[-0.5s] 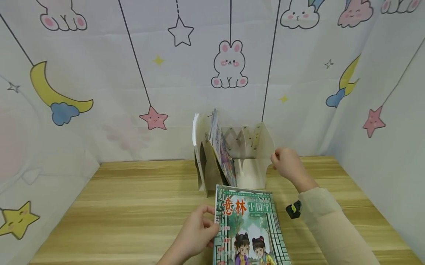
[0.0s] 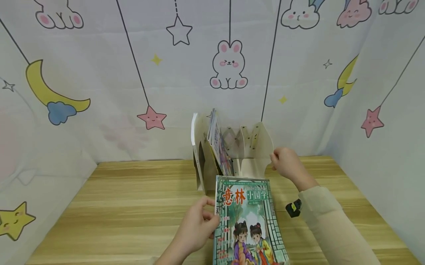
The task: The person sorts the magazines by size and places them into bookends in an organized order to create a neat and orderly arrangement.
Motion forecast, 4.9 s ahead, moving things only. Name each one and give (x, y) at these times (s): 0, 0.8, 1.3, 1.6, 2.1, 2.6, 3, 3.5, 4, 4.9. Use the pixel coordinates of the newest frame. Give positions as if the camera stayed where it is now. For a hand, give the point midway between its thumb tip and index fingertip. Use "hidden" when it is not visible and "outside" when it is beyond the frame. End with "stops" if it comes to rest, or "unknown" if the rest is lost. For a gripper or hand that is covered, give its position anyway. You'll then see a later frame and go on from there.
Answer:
green illustrated magazine: (248, 225) (249, 216) (247, 208) (246, 202) (245, 195) (244, 188) (242, 182) (243, 174) (243, 170) (247, 163)
left hand: (215, 210) (215, 199) (214, 195) (214, 193) (217, 189) (220, 186) (220, 182) (224, 177) (228, 174) (239, 170)

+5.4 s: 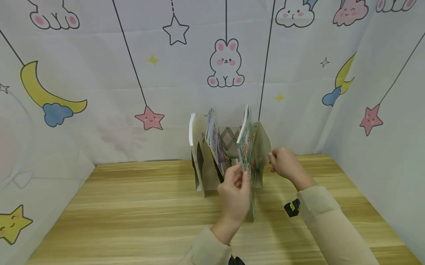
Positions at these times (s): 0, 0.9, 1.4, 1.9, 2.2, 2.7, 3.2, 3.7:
green illustrated magazine: (247, 160) (250, 157) (251, 156) (250, 155) (249, 154) (248, 153) stops

